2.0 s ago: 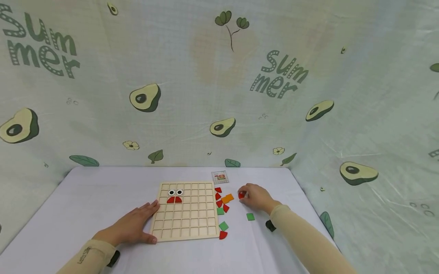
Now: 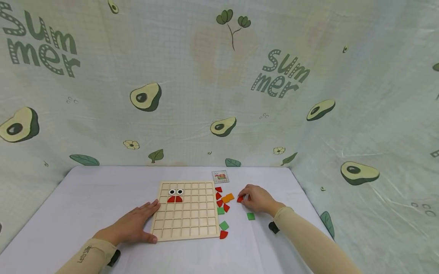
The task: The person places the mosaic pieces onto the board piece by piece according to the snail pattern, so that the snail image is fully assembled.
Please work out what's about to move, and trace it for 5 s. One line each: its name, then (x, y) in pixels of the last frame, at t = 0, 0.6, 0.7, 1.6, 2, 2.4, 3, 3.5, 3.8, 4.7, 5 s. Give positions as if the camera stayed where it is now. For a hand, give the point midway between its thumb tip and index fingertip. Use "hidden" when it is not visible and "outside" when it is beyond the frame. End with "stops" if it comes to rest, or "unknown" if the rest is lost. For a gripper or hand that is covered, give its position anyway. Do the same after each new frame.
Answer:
red quarter-circle mosaic piece: (240, 199) (235, 198) (235, 198) (211, 190) (190, 195) (187, 199) stops
right hand: (242, 203) (236, 201) (237, 201) (211, 193) (190, 198) (186, 202) (190, 200) (227, 195) (232, 200) stops

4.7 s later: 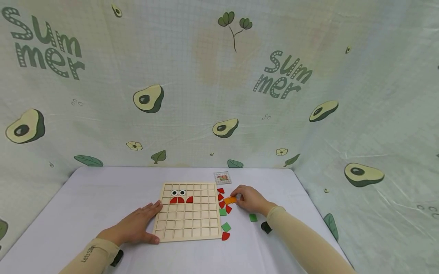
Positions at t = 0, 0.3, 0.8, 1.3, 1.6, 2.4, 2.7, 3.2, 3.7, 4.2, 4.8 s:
orange square mosaic piece: (233, 200) (233, 201) (234, 200) (235, 200) (236, 199) (230, 196) (221, 196) (200, 198) stops
right hand: (234, 202) (234, 203) (235, 203) (237, 203) (237, 202) (231, 199) (222, 198) (200, 200) (197, 202) (207, 197) (233, 205)

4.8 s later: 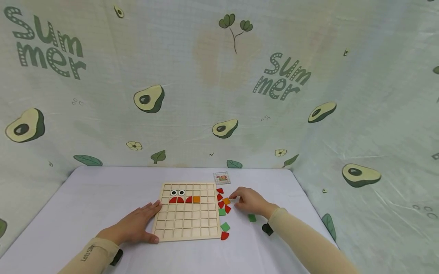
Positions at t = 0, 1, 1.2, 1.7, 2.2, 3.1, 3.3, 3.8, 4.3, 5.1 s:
red quarter-circle mosaic piece: (228, 209) (230, 210) (232, 208) (232, 209) (233, 209) (234, 208) (237, 206) (232, 198) (208, 195) (203, 200)
right hand: (232, 205) (231, 213) (234, 213) (234, 212) (232, 214) (234, 211) (236, 210) (231, 203) (207, 199) (203, 202)

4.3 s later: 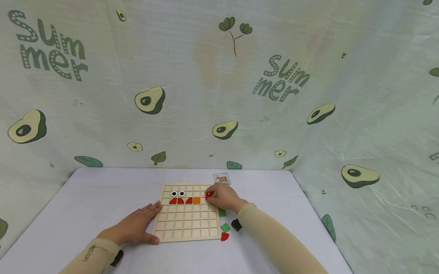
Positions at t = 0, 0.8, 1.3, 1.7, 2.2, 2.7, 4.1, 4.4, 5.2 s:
green square mosaic piece: (252, 219) (252, 219) (252, 219) (252, 219) (252, 219) (252, 218) (252, 213) (248, 209) (226, 202)
right hand: (207, 200) (203, 203) (223, 202) (236, 205) (243, 210) (255, 222) (254, 216) (251, 212) (226, 204)

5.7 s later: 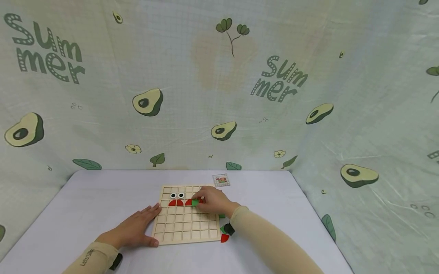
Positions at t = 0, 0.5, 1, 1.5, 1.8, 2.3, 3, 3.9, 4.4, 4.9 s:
green square mosaic piece: (195, 203) (182, 208) stops
right hand: (195, 206) (181, 211) (180, 212) (181, 212) (180, 213) (194, 208) (230, 212) (221, 197) (221, 197) (227, 198)

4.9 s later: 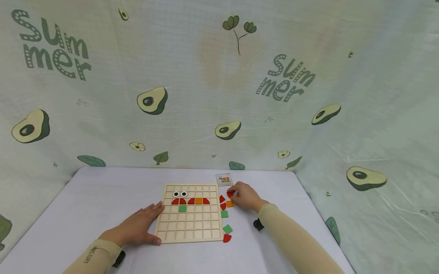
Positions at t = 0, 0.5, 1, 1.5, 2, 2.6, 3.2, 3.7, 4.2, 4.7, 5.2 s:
red quarter-circle mosaic piece: (230, 193) (233, 195) (234, 195) (235, 196) (232, 196) (194, 206) stops
right hand: (230, 198) (234, 199) (234, 199) (235, 201) (231, 201) (193, 210) (190, 211) (212, 205) (232, 208) stops

